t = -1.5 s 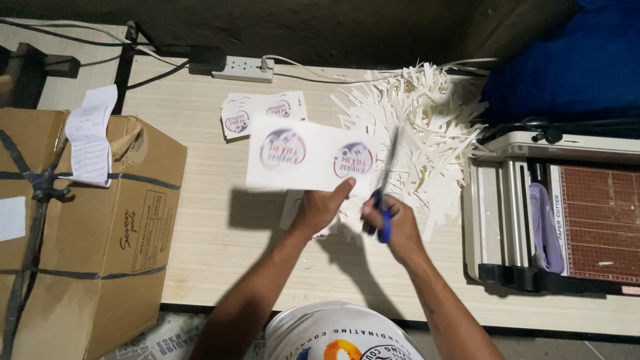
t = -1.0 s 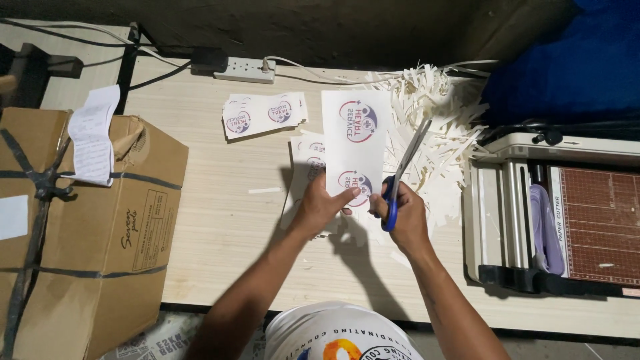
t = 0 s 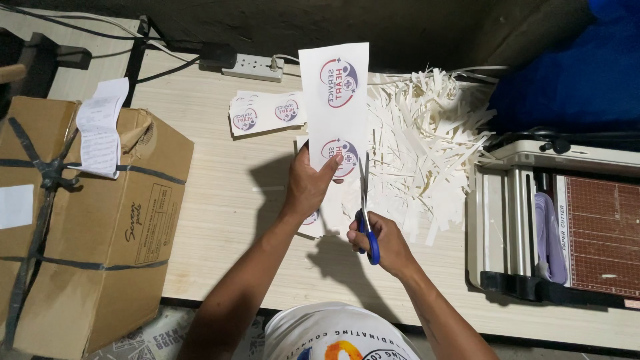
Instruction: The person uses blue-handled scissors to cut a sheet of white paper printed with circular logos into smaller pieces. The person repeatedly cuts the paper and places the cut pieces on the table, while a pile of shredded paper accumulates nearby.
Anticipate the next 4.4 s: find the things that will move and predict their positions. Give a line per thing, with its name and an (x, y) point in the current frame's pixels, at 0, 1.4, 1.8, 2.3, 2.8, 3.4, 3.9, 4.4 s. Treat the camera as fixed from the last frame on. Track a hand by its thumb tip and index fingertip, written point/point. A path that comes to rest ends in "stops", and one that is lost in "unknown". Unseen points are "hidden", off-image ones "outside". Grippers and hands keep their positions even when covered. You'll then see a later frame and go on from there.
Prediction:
blue-handled scissors: (365, 215) (371, 200) (371, 199) (379, 190) (377, 187) (384, 178) (389, 179) (419, 165)
white paper sheet with two logos: (335, 110) (349, 127) (347, 126) (353, 139) (351, 139) (359, 155) (362, 164) (366, 182)
left hand: (341, 156)/(337, 145) (351, 168)/(345, 156) (351, 169)/(346, 157) (355, 179)/(349, 170) (353, 179)/(348, 168) (358, 194)/(354, 182) (363, 201)/(355, 186) (355, 216)/(352, 196)
right hand: (348, 232)/(353, 231) (353, 217)/(357, 221) (353, 216)/(360, 224) (357, 205)/(359, 208) (356, 203)/(361, 213) (362, 191)/(362, 196) (367, 190)/(367, 194) (397, 178)/(395, 183)

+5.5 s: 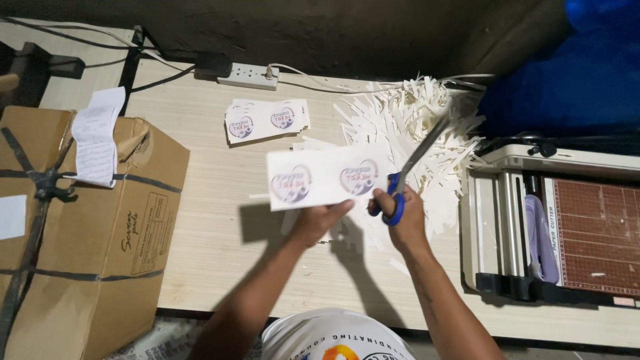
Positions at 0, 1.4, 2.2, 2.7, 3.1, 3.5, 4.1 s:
blue-handled scissors: (405, 174) (358, 215) (367, 200) (398, 185) (384, 190) (357, 220) (359, 213)
white paper sheet with two logos: (322, 178) (303, 162) (314, 167) (342, 163) (346, 139) (334, 120) (339, 117)
left hand: (351, 204)/(351, 188) (345, 167)/(340, 164) (353, 179)/(349, 175) (347, 200)/(348, 190) (343, 180)/(338, 172) (336, 163)/(331, 150) (340, 162)/(337, 151)
right hand: (376, 191)/(378, 194) (341, 229)/(346, 235) (348, 214)/(355, 222) (373, 203)/(379, 199) (362, 204)/(365, 201) (341, 239)/(346, 237) (344, 230)/(346, 235)

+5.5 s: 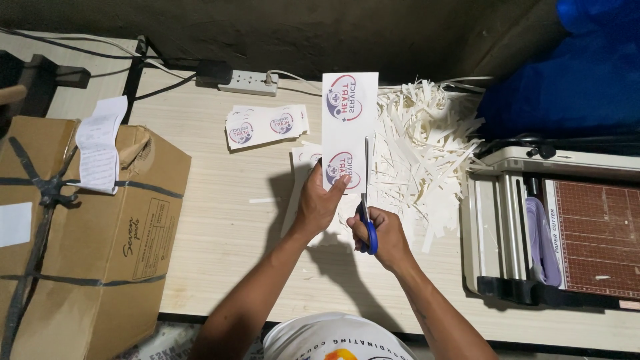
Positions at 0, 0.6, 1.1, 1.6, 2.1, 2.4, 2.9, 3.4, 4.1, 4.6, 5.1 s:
blue-handled scissors: (365, 203) (375, 190) (374, 188) (383, 176) (386, 179) (380, 196) (391, 192) (375, 208) (376, 212) (372, 221) (373, 221)
white paper sheet with two logos: (348, 135) (355, 145) (354, 146) (361, 157) (363, 160) (354, 168) (329, 204) (268, 130) (267, 125) (269, 130) (269, 131)
left hand: (349, 176)/(344, 162) (354, 186)/(350, 172) (354, 187)/(351, 172) (360, 199)/(358, 185) (363, 199)/(360, 185) (350, 193)/(348, 177) (305, 202)/(305, 197) (252, 146)/(250, 142) (261, 149)/(229, 121) (247, 155)/(254, 106) (248, 153)/(256, 108)
right hand: (348, 219)/(354, 228) (353, 204)/(355, 207) (353, 202)/(359, 210) (362, 188)/(360, 188) (365, 190)/(366, 194) (359, 217)/(362, 212) (377, 213)/(378, 210) (362, 225)/(378, 228) (361, 227)/(377, 231) (362, 235)/(376, 240) (362, 234)/(375, 240)

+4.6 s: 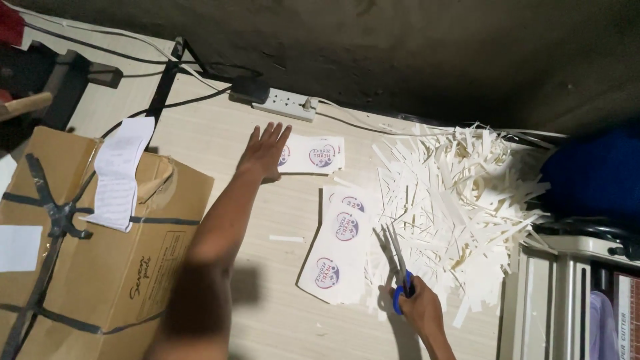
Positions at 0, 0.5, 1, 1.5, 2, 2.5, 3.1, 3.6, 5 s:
blue-handled scissors: (403, 274) (404, 274) (403, 272) (405, 273) (403, 272) (403, 270) (401, 266) (401, 253) (363, 146)
left hand: (275, 180)/(290, 126) (276, 177)/(291, 128) (283, 182)/(291, 129) (322, 177)/(332, 126) (314, 166)/(350, 141) (318, 169)/(342, 148) (280, 148)/(233, 138) (275, 150)/(239, 141) (265, 157)/(249, 150)
right hand: (390, 289)/(405, 296) (390, 289)/(403, 297) (393, 287)/(406, 295) (392, 287)/(405, 295) (391, 286)/(406, 295) (389, 284)/(403, 293) (389, 282)/(405, 291) (383, 268)/(392, 267) (347, 160)/(354, 160)

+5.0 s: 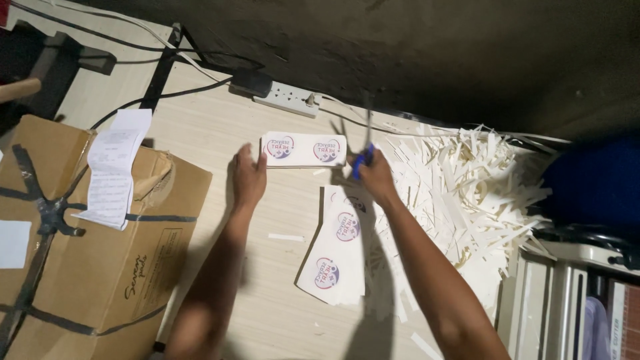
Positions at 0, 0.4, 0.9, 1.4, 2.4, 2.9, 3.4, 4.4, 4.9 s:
blue-handled scissors: (367, 146) (412, 252) (422, 298) (421, 303) (434, 268) (400, 296) (402, 294) (425, 289) (425, 286)
white paper sheet with two logos: (337, 249) (343, 253) (339, 245) (338, 244) (343, 242) (334, 230) (335, 233) (362, 240) (366, 238)
left hand: (266, 154)/(249, 147) (342, 259)/(320, 230) (328, 248)/(318, 241) (325, 244)/(320, 234) (384, 267)/(377, 250) (390, 249)/(382, 229) (395, 252)/(389, 236) (415, 270)/(411, 253) (417, 270)/(413, 252)
right hand: (350, 160)/(357, 160) (394, 271)/(399, 261) (404, 313)/(408, 302) (398, 318)/(406, 309) (405, 284)/(413, 273) (375, 319)/(382, 305) (378, 313)/(383, 311) (398, 303)/(402, 305) (403, 298)/(407, 307)

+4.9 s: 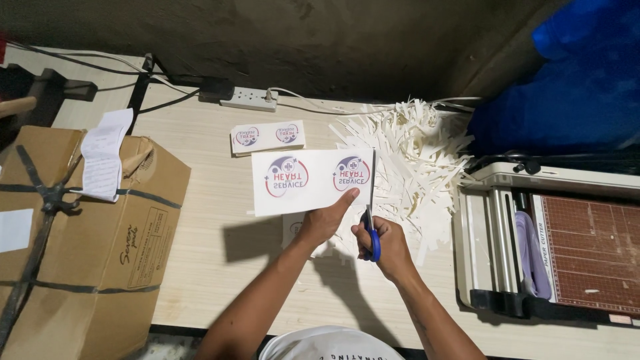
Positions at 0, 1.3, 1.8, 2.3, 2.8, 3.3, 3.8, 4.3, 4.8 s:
blue-handled scissors: (370, 213) (354, 234) (354, 229) (354, 226) (357, 218) (357, 216) (362, 206) (364, 204) (374, 191)
white paper sheet with two logos: (314, 179) (314, 137) (316, 141) (319, 142) (329, 149) (329, 149) (336, 162) (337, 161) (349, 172)
left hand: (356, 193)/(355, 186) (323, 175)/(317, 164) (326, 179)/(319, 168) (329, 181)/(321, 169) (333, 189)/(327, 172) (335, 188)/(329, 172) (339, 199)/(335, 184) (340, 198)/(336, 185) (346, 211)/(342, 196)
right hand: (354, 226)/(360, 235) (338, 252)/(342, 250) (337, 246)/(342, 250) (338, 243)/(345, 249) (339, 232)/(345, 238) (340, 230)/(347, 239) (342, 219)/(346, 223) (343, 215)/(350, 227) (352, 201)/(348, 197)

